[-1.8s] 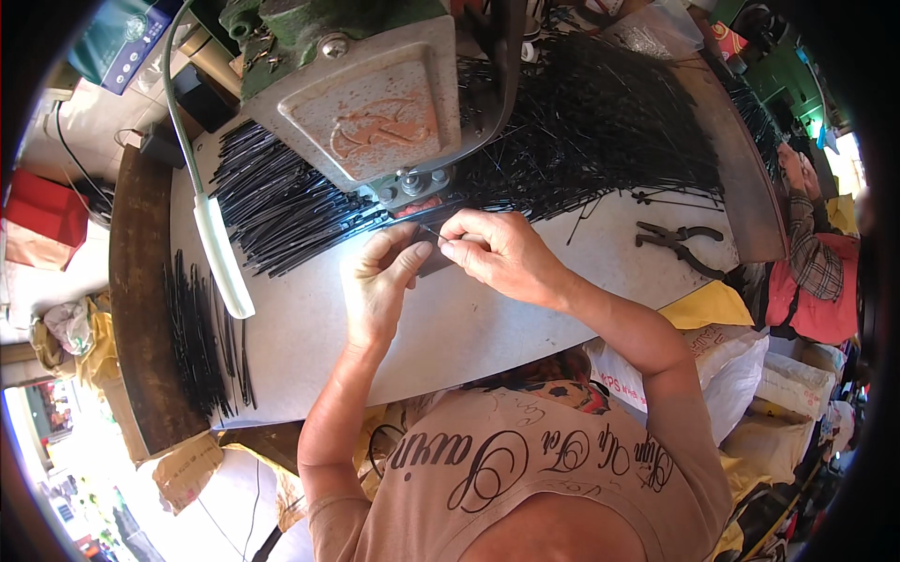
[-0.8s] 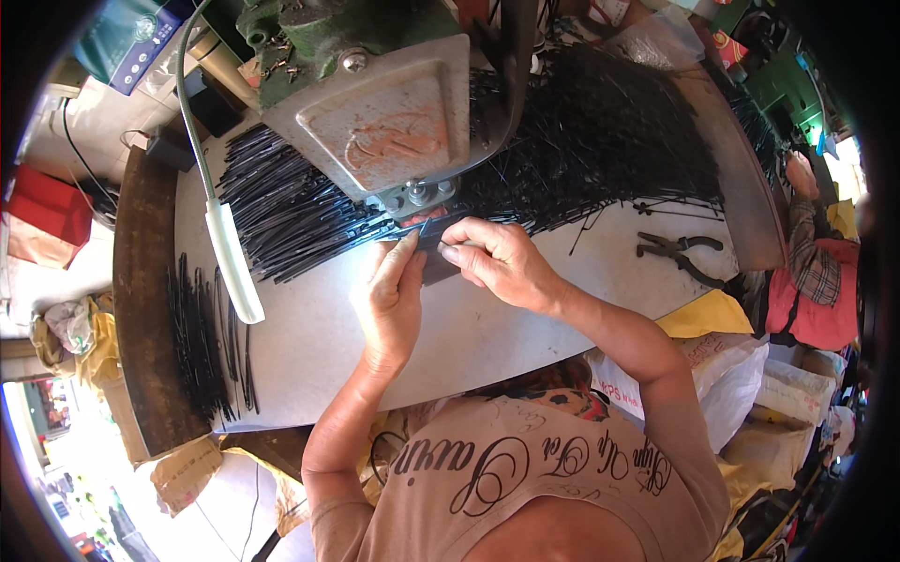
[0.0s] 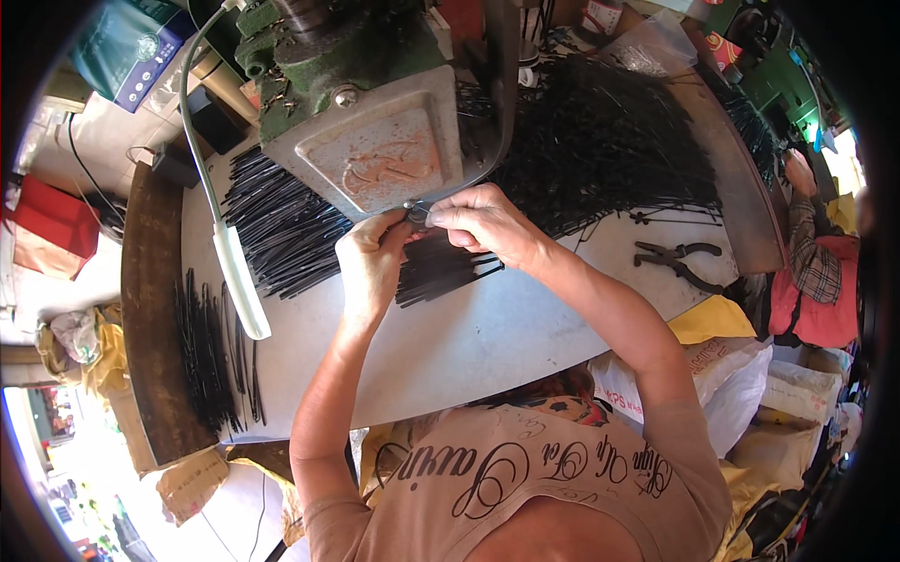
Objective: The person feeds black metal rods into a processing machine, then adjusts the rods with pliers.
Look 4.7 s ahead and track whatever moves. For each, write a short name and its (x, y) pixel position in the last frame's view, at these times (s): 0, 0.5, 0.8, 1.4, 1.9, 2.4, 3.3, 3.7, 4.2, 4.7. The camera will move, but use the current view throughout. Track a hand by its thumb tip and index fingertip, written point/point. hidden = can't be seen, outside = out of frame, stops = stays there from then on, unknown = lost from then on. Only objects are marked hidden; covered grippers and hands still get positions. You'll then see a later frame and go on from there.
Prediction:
left hand: (405, 224)/(405, 211) (403, 226)/(403, 212) (400, 229)/(400, 213) (404, 236)/(406, 211) (417, 237)/(409, 210) (378, 236)/(398, 205) (367, 234)/(392, 209) (383, 255)/(391, 213) (397, 237)/(400, 220) (466, 270)/(473, 260)
right hand: (436, 215)/(432, 224) (437, 217)/(437, 226) (435, 208)/(434, 218) (442, 209)/(442, 221) (435, 215)/(430, 226) (438, 205)/(436, 209) (449, 207)/(449, 210) (430, 220)/(433, 231) (450, 212)/(453, 228) (538, 208)/(541, 208)

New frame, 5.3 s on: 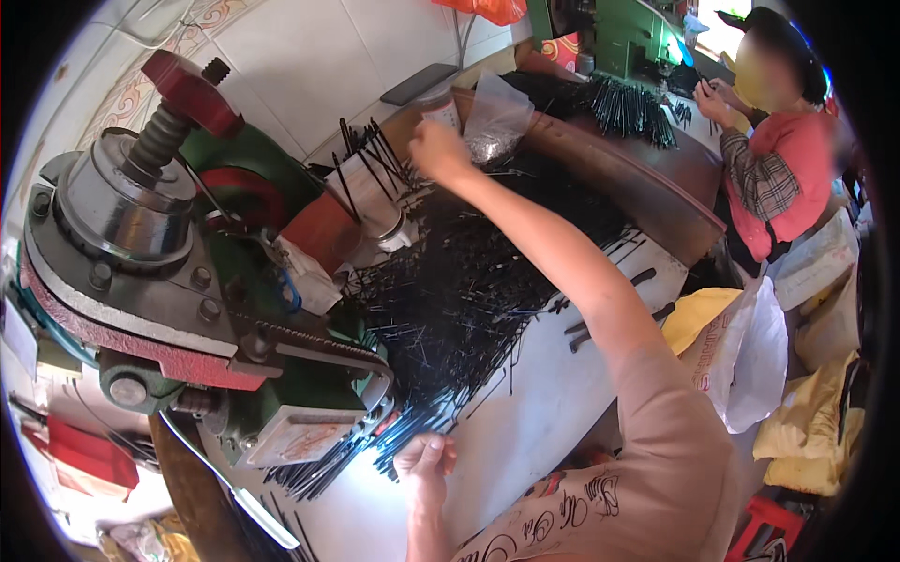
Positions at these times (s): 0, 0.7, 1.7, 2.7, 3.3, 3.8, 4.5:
red-handled cutting pliers: hidden hidden (546, 59) (454, 443) (439, 460) (450, 446) (452, 453)
short black metal rod: hidden hidden hidden (426, 429) (414, 430) (403, 432) (408, 440)
left hand: (437, 436)/(446, 439) (450, 436)/(460, 443) (436, 434)/(441, 430) (415, 433)/(422, 424) (402, 453)/(408, 447) (407, 446)/(412, 438) (410, 454)/(412, 441)
right hand: (420, 137)/(419, 130) (447, 128)/(452, 129) (600, 107)/(589, 83) (480, 431)/(483, 416) (463, 452)/(471, 438) (479, 447)/(495, 435) (479, 441)/(493, 442)

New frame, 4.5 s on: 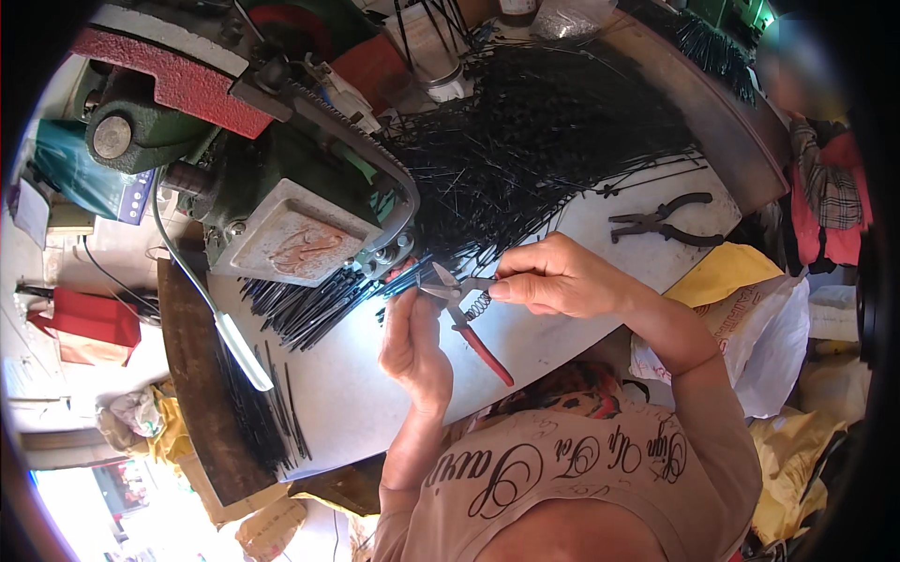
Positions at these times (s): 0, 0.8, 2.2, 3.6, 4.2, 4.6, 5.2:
red-handled cutting pliers: (464, 301) outside (517, 5) (517, 5) (517, 5) hidden hidden
short black metal rod: (418, 285) (505, 303) (512, 302) (516, 293) (503, 287) hidden hidden
left hand: (416, 303)/(422, 288) (507, 306)/(504, 300) (510, 307)/(508, 305) (513, 300)/(513, 299) (499, 294)/(500, 286) (400, 302)/(410, 294) (352, 353)/(361, 342)
right hand: (497, 296)/(511, 304) outside (504, 53)/(503, 55) (563, 23)/(559, 21) (614, 97)/(608, 87) (564, 165)/(560, 156) (497, 254)/(478, 247)

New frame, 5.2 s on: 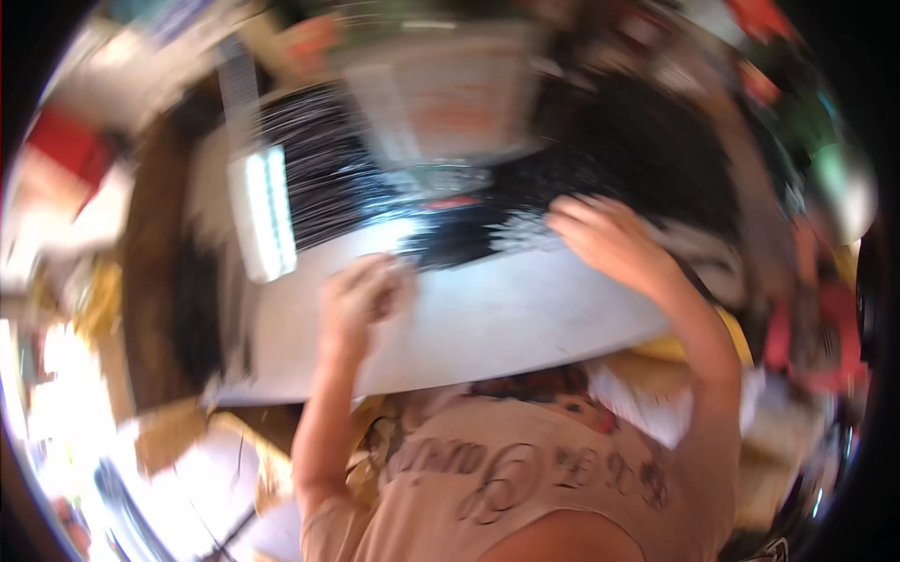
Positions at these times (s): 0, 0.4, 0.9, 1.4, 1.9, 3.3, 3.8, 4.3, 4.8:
short black metal rod: hidden hidden hidden hidden hidden (449, 191) (451, 189) (455, 184) (509, 217)
left hand: (387, 264)/(396, 258) (464, 234)/(472, 232) (470, 217)/(477, 220) (505, 225)/(498, 226) (504, 223)/(495, 225) (445, 205)/(446, 193) (450, 199)/(449, 185) (443, 200)/(451, 180) (392, 228)/(391, 220)
right hand: (573, 237)/(561, 222) (589, 224)/(579, 217) (590, 185)/(580, 170) (521, 235)/(517, 229) (538, 250)/(539, 245) (489, 196)/(484, 203) (490, 192)/(484, 197) (491, 190)/(483, 195) (506, 180)/(500, 198)

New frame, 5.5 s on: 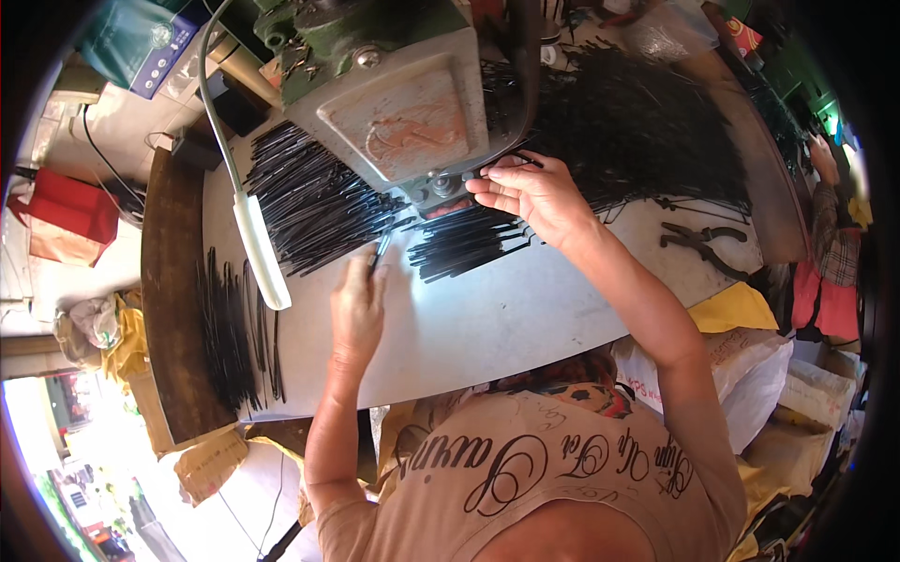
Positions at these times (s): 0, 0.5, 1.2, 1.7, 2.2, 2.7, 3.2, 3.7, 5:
short black metal rod: (515, 160) (510, 163) (504, 164) (507, 163) (505, 164) (449, 244) hidden hidden (465, 247)
black metal channel rod: (377, 257) (399, 246) (419, 210) (420, 208) (418, 207) (436, 301) (437, 220) hidden (465, 265)
left hand: (382, 267)/(374, 245) (412, 238)/(411, 221) (420, 220)/(417, 200) (421, 215)/(420, 197) (404, 223)/(405, 195) (449, 263)/(453, 282) (466, 229)/(471, 230) (399, 185)/(420, 194) (425, 213)/(429, 201)
right hand: (496, 168)/(489, 169) (484, 166)/(478, 163) (479, 165)/(475, 161) (482, 164)/(481, 163) (484, 169)/(478, 163) (445, 230)/(449, 224) (501, 149)/(484, 152) (484, 152)/(472, 153) (636, 160)/(632, 150)

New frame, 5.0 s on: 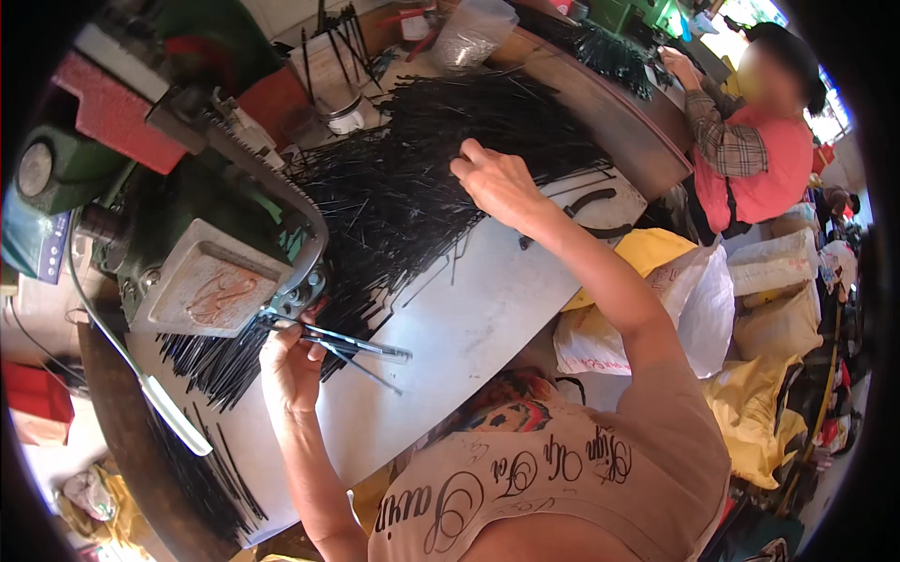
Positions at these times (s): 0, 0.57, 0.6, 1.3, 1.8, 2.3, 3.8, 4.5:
short black metal rod: (337, 339) (305, 367) (305, 366) (307, 372) (310, 369) (311, 368) (316, 357) hidden
black metal channel rod: (345, 354) (328, 379) (327, 378) (327, 379) (329, 376) (331, 373) (345, 367) hidden
long thin black rod: hidden hidden hidden (396, 309) (394, 310) (390, 312) (352, 355) hidden
left hand: (292, 325)/(293, 312) (303, 331)/(303, 328) (303, 332)/(302, 328) (300, 335)/(295, 318) (305, 331)/(298, 312) (307, 330)/(299, 311) (307, 315)/(297, 326) (270, 398)/(259, 390)
right hand: (470, 179)/(463, 171) (445, 198)/(434, 194) (443, 198)/(432, 195) (308, 290)/(318, 301) (307, 292)/(317, 301) (308, 291)/(315, 302) (309, 301)/(314, 312) (385, 252)/(379, 247)

